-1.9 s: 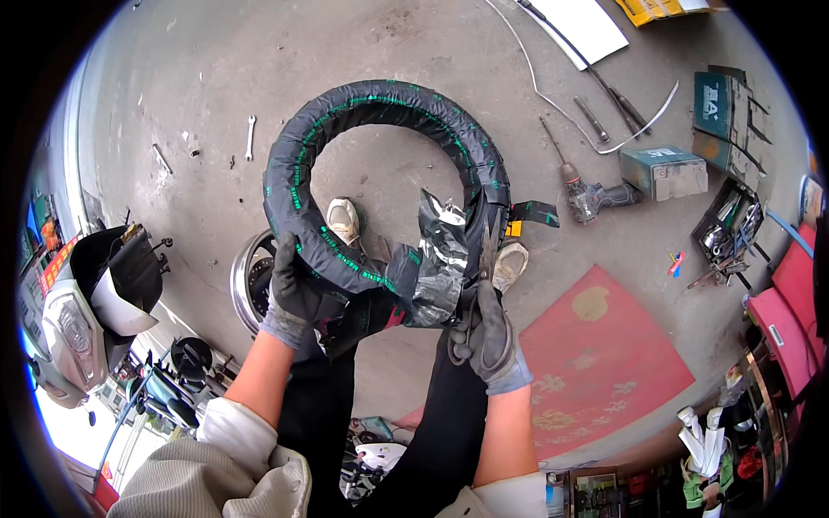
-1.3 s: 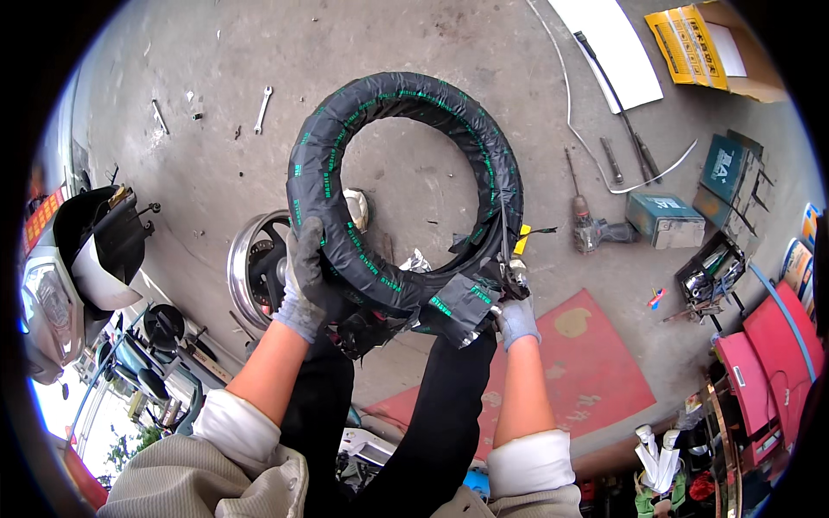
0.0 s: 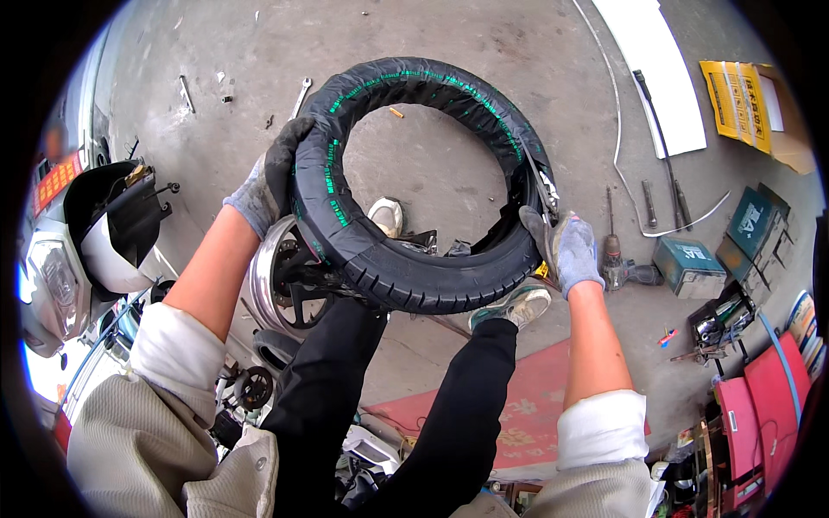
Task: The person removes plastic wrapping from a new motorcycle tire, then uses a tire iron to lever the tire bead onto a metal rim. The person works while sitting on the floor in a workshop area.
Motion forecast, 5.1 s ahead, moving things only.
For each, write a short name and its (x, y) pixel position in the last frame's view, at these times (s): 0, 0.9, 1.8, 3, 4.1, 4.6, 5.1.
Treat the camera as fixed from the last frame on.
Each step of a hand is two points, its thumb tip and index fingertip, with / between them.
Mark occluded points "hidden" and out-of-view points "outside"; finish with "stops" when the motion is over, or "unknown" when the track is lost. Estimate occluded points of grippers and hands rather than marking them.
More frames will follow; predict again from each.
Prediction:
new black motorcycle tire: (422, 185) (448, 301) (419, 276) (466, 310) (407, 273) (469, 316) (418, 274)
black and green plastic wrapping: (389, 91) (491, 247) (428, 335) (495, 332) (404, 312) (456, 368) (394, 333)
large metal scissors: (541, 188) (539, 343) (506, 313) (544, 345) (485, 308) (548, 347) (502, 322)
left hand: (310, 115)/(330, 134) (474, 374)/(443, 360) (413, 326)/(385, 313) (517, 404)/(493, 371) (467, 364)/(434, 346) (502, 364)/(472, 349) (416, 279)/(396, 267)
right hand: (523, 215)/(550, 235) (510, 361)/(541, 364) (495, 308)/(504, 318) (516, 355)/(550, 350) (467, 315)/(489, 321) (520, 356)/(548, 360) (474, 332)/(502, 334)

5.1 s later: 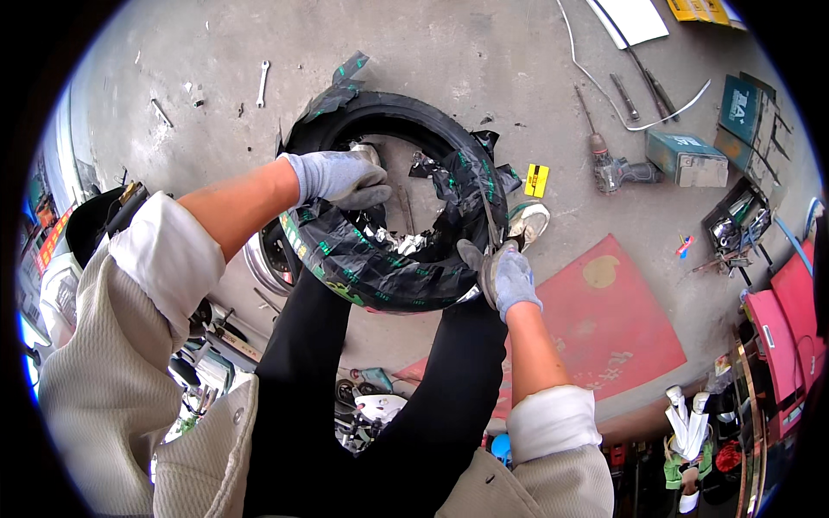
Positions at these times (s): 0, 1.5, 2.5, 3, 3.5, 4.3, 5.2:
new black motorcycle tire: (394, 201) (383, 211) (514, 264) (656, 427) (535, 488) (387, 487) (261, 493)
black and green plastic wrapping: (382, 265) (352, 274) (360, 239) (304, 210) (192, 382) (308, 388) (304, 394)
large metal scissors: (492, 236) (614, 267) (646, 231) (646, 231) hidden hidden hidden
small cardboard tire spacer: hidden hidden (457, 223) (640, 382) hidden hidden (254, 473)
left hand: (388, 201)/(368, 196) (291, 162)/(271, 162) (309, 231)/(313, 213) (187, 266)/(196, 238) (202, 449)/(187, 439) (283, 430)/(283, 427) (263, 417)/(254, 405)
right hand: (466, 252)/(500, 255) (600, 267)/(603, 274) (604, 303)/(609, 264) (660, 485)/(692, 452) (495, 505)/(523, 448) (336, 475)/(335, 454) outside

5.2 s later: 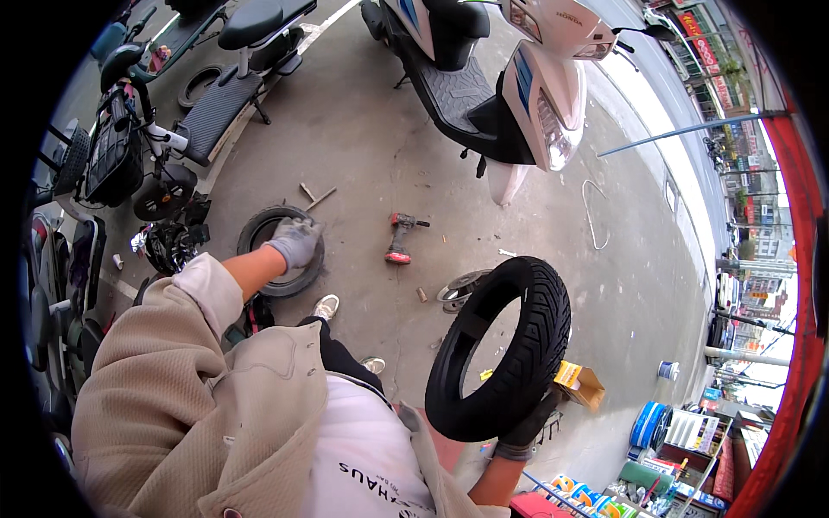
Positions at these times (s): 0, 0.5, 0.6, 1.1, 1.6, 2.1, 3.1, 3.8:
new black motorcycle tire: (499, 350) (565, 385) (559, 384) (547, 374) (538, 364) (503, 339) (592, 355) (448, 196)
small cardboard tire spacer: (475, 325) (514, 340) (517, 351) (493, 350) hidden hidden hidden hidden
left hand: (317, 249)/(319, 226) (521, 461)/(540, 461) (516, 458)/(534, 456) (466, 354)/(485, 327) (487, 342)/(500, 332) (351, 285)/(346, 248) (499, 252)/(492, 227) (344, 257)/(355, 243)
right hand: (560, 399)/(542, 369) (632, 452)/(632, 410) (630, 448)/(627, 406) (626, 413)/(611, 380) (626, 411)/(609, 382) (589, 346)/(567, 320) (649, 432)/(644, 395) (369, 305)/(382, 291)

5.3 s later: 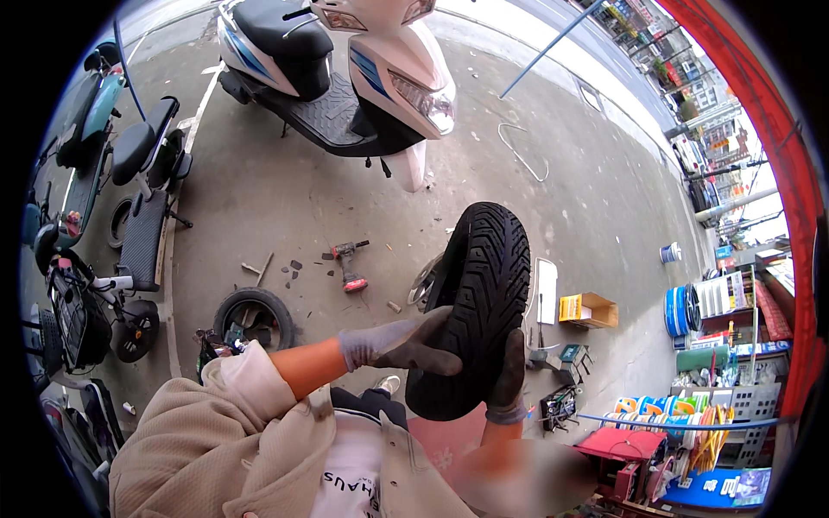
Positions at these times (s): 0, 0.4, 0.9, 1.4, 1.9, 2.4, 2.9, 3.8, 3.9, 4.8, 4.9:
new black motorcycle tire: (471, 311) (481, 425) (457, 444) (499, 368) (511, 352) (517, 348) stops
left hand: (466, 370)/(478, 326) (377, 302)/(369, 290) (307, 329)/(289, 324) (388, 270)/(377, 262) (422, 245)/(419, 234) (414, 265)/(412, 253) (408, 272)/(406, 261) (415, 272)/(411, 260) (416, 272)/(412, 261) (420, 279)/(416, 270) (422, 278)/(420, 270)
right hand: (527, 334)/(488, 310) (484, 393)/(472, 403) (480, 441)/(461, 440) (528, 386)/(511, 381) (553, 359)/(550, 359) (563, 337)/(559, 345) (565, 338)/(564, 343) (568, 338)/(564, 340) (568, 339)/(564, 340) (561, 337)/(564, 342) (561, 337)/(562, 341)

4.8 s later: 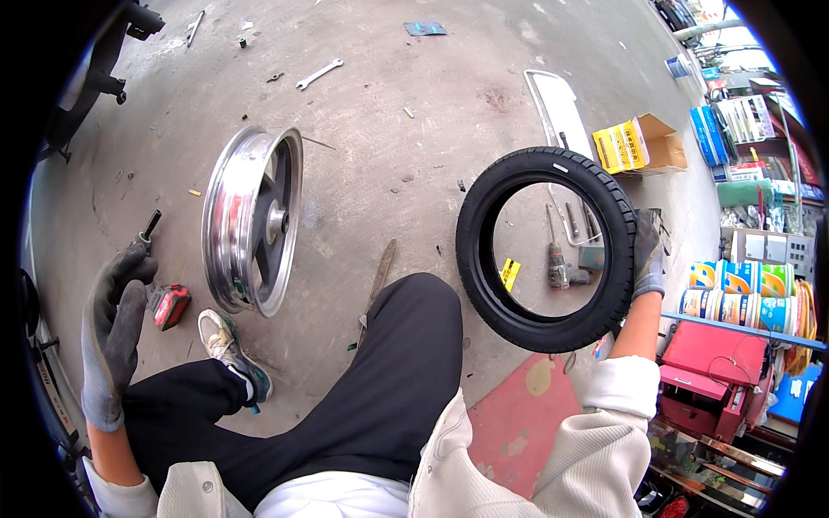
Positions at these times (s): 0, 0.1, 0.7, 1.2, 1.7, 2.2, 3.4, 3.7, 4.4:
new black motorcycle tire: (545, 249) (544, 248) (575, 219) (534, 242) (537, 245) (535, 239) (536, 240) (540, 227) (517, 205)
silver metal wheel rim: (253, 220) (253, 220) (253, 220) (256, 202) (261, 207) (262, 211) (261, 211) (258, 219) (258, 219)
left hand: (135, 281)/(138, 249) (130, 279)/(138, 246) (210, 254)/(162, 213) (261, 191)/(218, 166) (195, 206)/(254, 168) (188, 207)/(255, 171) (190, 206)/(246, 143) (294, 188)/(357, 113) (588, 179)/(564, 135)
right hand: (640, 215)/(637, 218) (640, 214)/(634, 217) (654, 207)/(657, 192) (625, 192)/(615, 207) (625, 187)/(614, 208) (619, 180)/(616, 190) (617, 178)/(613, 191) (567, 149)/(564, 149) (550, 318)/(565, 319)

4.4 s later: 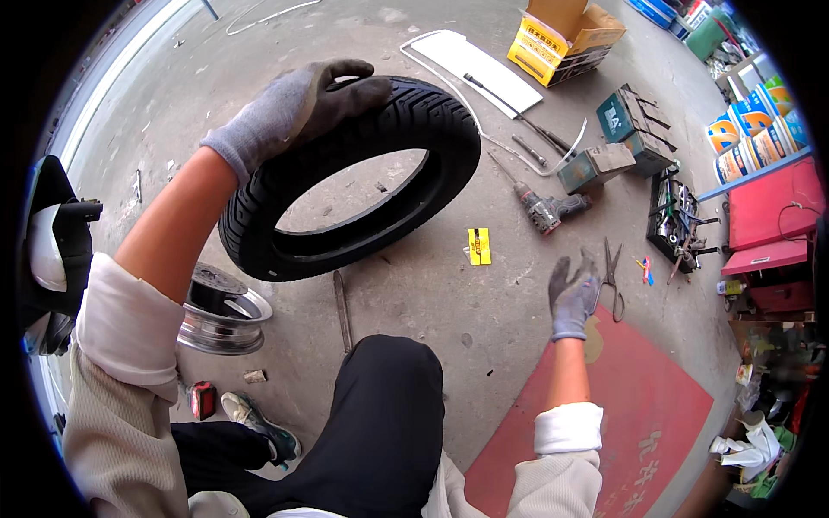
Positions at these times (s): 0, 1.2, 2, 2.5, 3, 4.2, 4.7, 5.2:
new black motorcycle tire: (350, 179) (320, 178) (303, 184) (301, 188) (304, 192) (303, 193) (306, 192) (314, 191)
large metal scissors: (611, 282) (547, 300) (465, 270) (474, 271) (478, 262) (481, 261) (497, 292) (465, 313)
left hand: (382, 95)/(361, 78) (348, 54)/(347, 67) (314, 55)/(305, 84) (295, 60)/(292, 89) (286, 64)/(286, 90) (266, 70)/(270, 96) stops
right hand: (554, 268)/(574, 260) (546, 315)/(527, 307) (487, 298)/(484, 303) (494, 298)/(490, 301) (500, 290)/(496, 291) (500, 284)/(508, 299) (509, 315)/(526, 309) (478, 335)/(494, 338)

